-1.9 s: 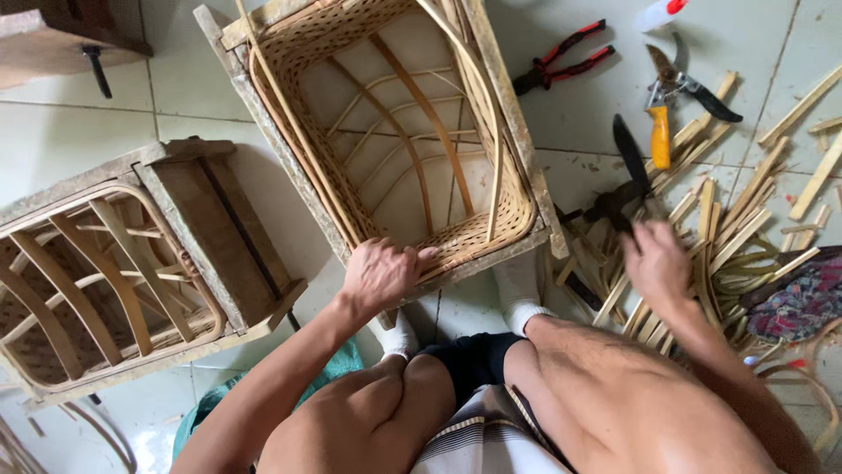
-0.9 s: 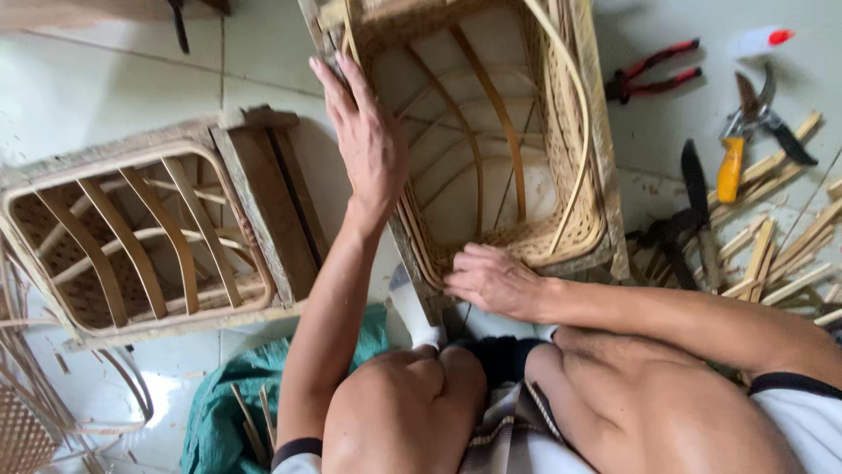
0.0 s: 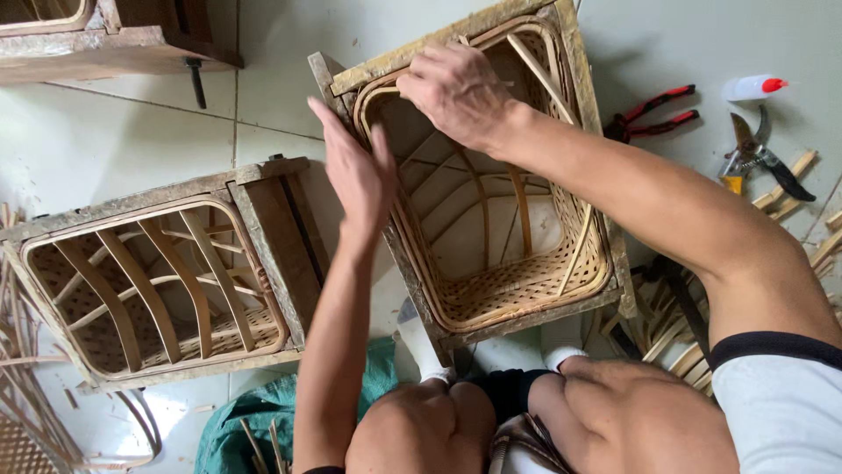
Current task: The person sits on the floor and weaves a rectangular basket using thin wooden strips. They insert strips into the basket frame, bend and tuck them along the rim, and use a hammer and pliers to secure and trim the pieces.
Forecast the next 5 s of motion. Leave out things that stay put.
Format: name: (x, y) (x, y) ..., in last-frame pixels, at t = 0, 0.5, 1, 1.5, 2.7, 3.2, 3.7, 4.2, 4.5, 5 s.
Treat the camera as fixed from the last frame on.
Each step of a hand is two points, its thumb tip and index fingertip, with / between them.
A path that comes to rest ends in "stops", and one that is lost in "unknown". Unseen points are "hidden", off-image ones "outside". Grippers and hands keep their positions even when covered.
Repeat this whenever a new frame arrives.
long rattan rim strip: (405, 230) (406, 226) (403, 230) (392, 241) (404, 235) (405, 235) (402, 234) (407, 237) stops
pruning shears with yellow and black handles: (747, 155) (747, 155) (747, 155) (747, 155) (755, 215) (485, 146) (476, 135) (478, 129) stops
left hand: (378, 126)/(315, 98) (364, 118)/(318, 80) (404, 90)/(432, 58) (405, 83)/(418, 78) (428, 69)/(435, 68) (438, 77)/(444, 65) (424, 87)/(448, 66) (414, 91)/(450, 66) (419, 90)/(450, 63) (424, 86)/(452, 54)
right hand: (400, 87)/(419, 90) (485, 43)/(501, 44) (483, 27)/(495, 48) (657, 66)/(650, 22) (692, 249)/(677, 211) (472, 186)/(486, 183) (470, 174)/(483, 169) (474, 169)/(489, 168) (476, 167)/(490, 166) (474, 161)/(492, 173)

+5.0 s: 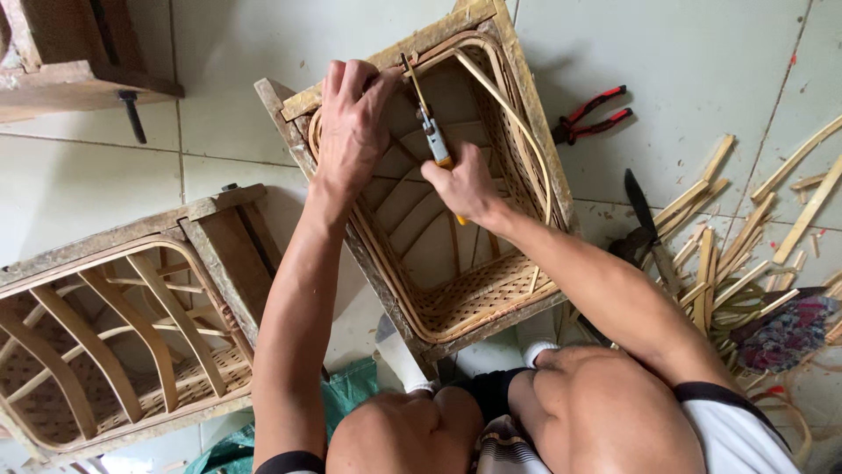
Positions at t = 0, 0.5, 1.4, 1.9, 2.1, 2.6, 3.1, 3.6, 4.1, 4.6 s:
woven basket in wooden mold: (428, 184) (436, 195) (422, 206) (431, 198) (436, 190) (420, 190) (428, 189) stops
long rattan rim strip: (375, 250) (376, 259) (377, 228) (378, 242) (376, 245) (366, 252) (369, 254) stops
thin bamboo strip: (534, 145) (534, 145) (534, 145) (534, 145) (534, 145) (523, 163) (700, 158) (679, 204) stops
pruning shears with yellow and black handles: (433, 134) (680, 125) (660, 133) stops
left hand: (373, 101)/(397, 69) (373, 111)/(396, 76) (352, 143)/(357, 131) (371, 117)/(377, 98) (381, 101)/(386, 83) (386, 74)/(390, 72) (383, 75)/(392, 72) (385, 88)/(392, 80) (379, 124)/(399, 111) (388, 131)/(403, 116)
right hand: (430, 170)/(449, 180) (649, 158)/(670, 140) unknown

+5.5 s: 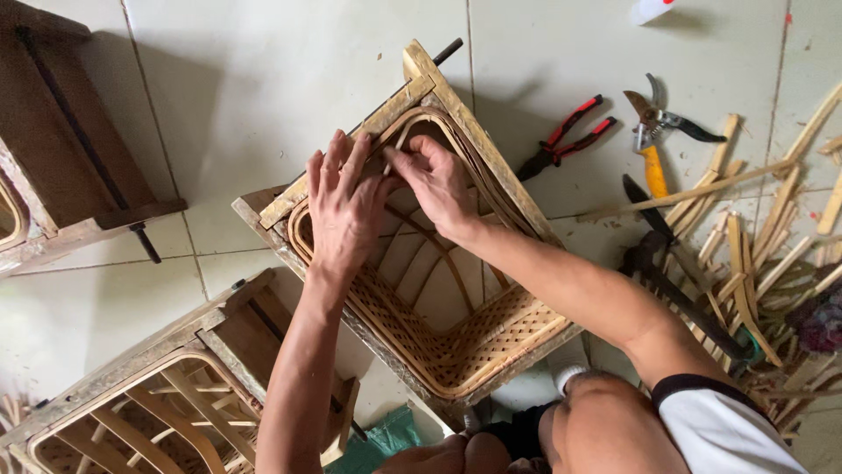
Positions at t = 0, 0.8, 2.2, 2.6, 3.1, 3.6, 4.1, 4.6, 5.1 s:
long rattan rim strip: (375, 316) (384, 310) (375, 306) (382, 316) (365, 312) (360, 326) (367, 321) (371, 305) (370, 307)
dark hammer: (684, 300) (684, 300) (684, 300) (684, 300) (684, 300) (684, 300) (695, 294) (590, 363) (685, 353)
left hand: (387, 180)/(378, 176) (389, 170)/(381, 165) (379, 167)/(375, 168) (377, 170)/(379, 165) (363, 162)/(362, 169) (354, 178)/(356, 176) (358, 175)/(357, 167) (367, 156)/(362, 162) (360, 155)/(361, 157)
right hand: (394, 149)/(397, 154) (389, 138)/(400, 149) (457, 344)/(465, 337) (460, 383)/(458, 372) (534, 340)/(535, 328) (654, 219)/(656, 218) (666, 279)/(672, 263) (549, 391)/(526, 357) (628, 345)/(614, 315)

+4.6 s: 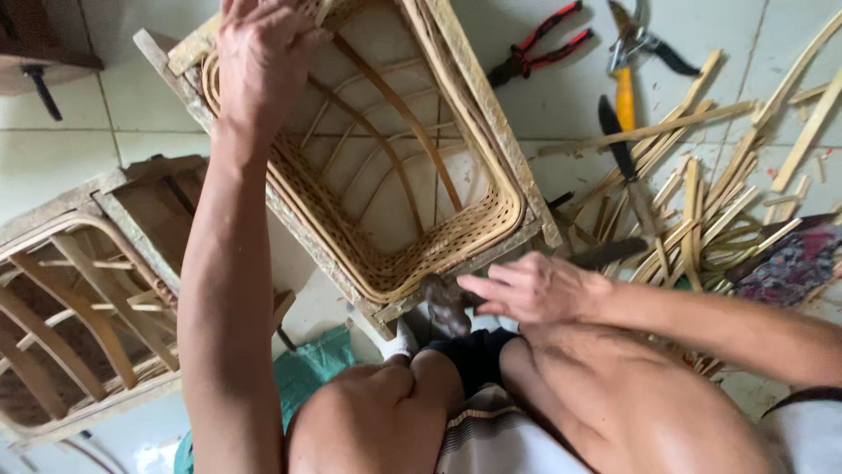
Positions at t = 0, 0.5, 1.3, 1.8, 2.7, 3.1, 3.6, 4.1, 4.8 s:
woven basket in wooden mold: (368, 132) (354, 136) (357, 137) (364, 133) (377, 137) (379, 140) (383, 138) (375, 140) (386, 147)
long rattan rim strip: (309, 211) (309, 214) (312, 215) (316, 217) (313, 211) (316, 204) (321, 213) (324, 214) (329, 228)
dark hammer: (526, 279) (622, 274) (651, 201) (511, 257) (515, 40) (534, 50) (598, 193) (610, 215) (610, 215)
left hand: (315, 34)/(308, 40) (307, 34)/(308, 36) (326, 33)/(323, 37) (320, 40)/(316, 37) (323, 39)/(314, 29) (324, 43)/(315, 32) (323, 50)/(316, 35) (326, 50)/(316, 37) (325, 67)/(317, 56)
right hand: (485, 313)/(466, 277) (570, 276)/(560, 241) (536, 220)/(533, 184) (461, 257)/(445, 224) (466, 30)/(459, 28) (482, 20)/(480, 13) (582, 185)/(587, 155) (488, 191)/(481, 182) (294, 212)/(283, 200)

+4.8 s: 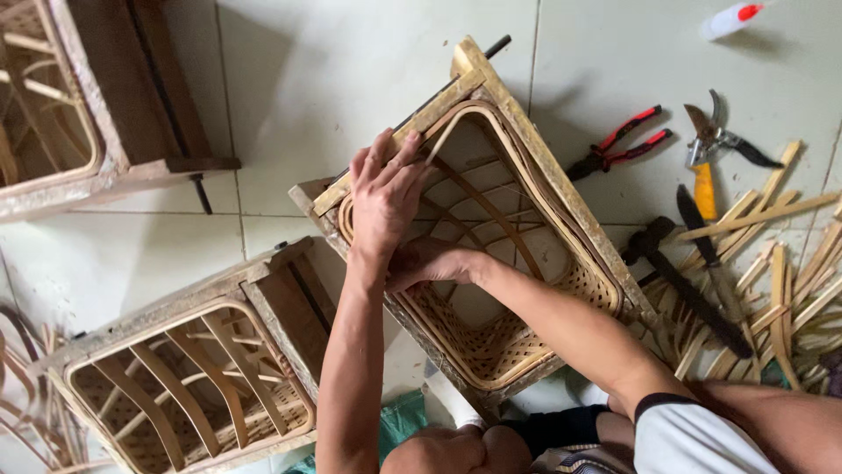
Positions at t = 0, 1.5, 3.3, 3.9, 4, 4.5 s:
woven basket in wooden mold: (476, 237) (465, 245) (426, 236) (432, 235) (431, 236) (441, 238)
long rattan rim strip: (421, 309) (415, 304) (399, 302) (411, 307) (411, 308) (419, 303)
thin bamboo strip: hidden hidden outside (564, 223) (569, 228) (555, 223)
left hand: (425, 169)/(420, 161) (408, 165)/(400, 140) (377, 163)/(377, 142) (391, 162)/(390, 139) (393, 159)/(392, 140) (404, 151)/(404, 125)
right hand: (390, 293)/(377, 278) (528, 195)/(490, 183) outside (464, 165)/(454, 135) (465, 164)/(453, 134) (452, 178)/(440, 150)

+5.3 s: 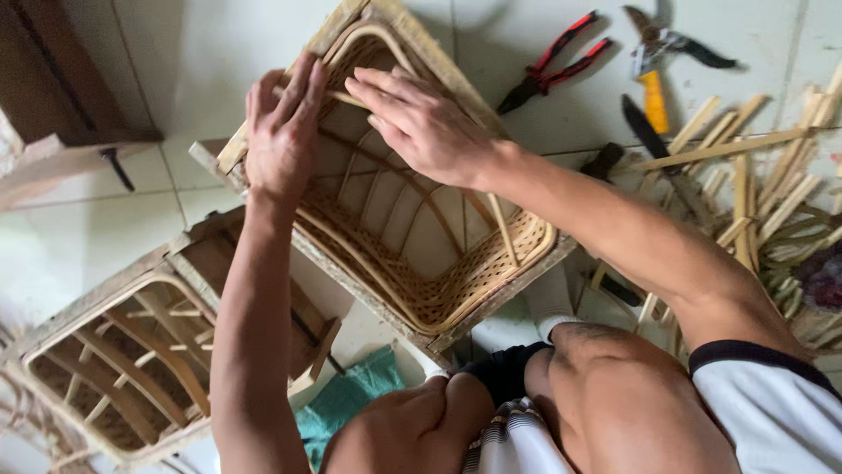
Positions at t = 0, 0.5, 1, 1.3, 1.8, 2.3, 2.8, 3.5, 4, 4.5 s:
woven basket in wooden mold: (388, 184) (394, 176) (392, 179) (390, 182) (402, 179) (413, 198) (418, 191) (418, 191) (409, 207) (404, 201)
dark hammer: (605, 165) (605, 165) (605, 165) (605, 165) (605, 165) (605, 165) (648, 212) (729, 161) (358, 319) (332, 326)
left hand: (307, 98)/(320, 63) (427, 150)/(398, 97) (446, 147)/(423, 119) (443, 142)/(417, 118) (300, 126)/(260, 124) (289, 191)/(258, 204) unknown
right hand: (377, 120)/(353, 82) (499, 176)/(511, 133) (500, 175)/(512, 129) (496, 171)/(505, 129) (574, 256)/(586, 213) (596, 205)/(596, 173) (625, 188)/(631, 167) (716, 139)/(711, 162) (374, 238)/(352, 265) (339, 267)/(319, 294)

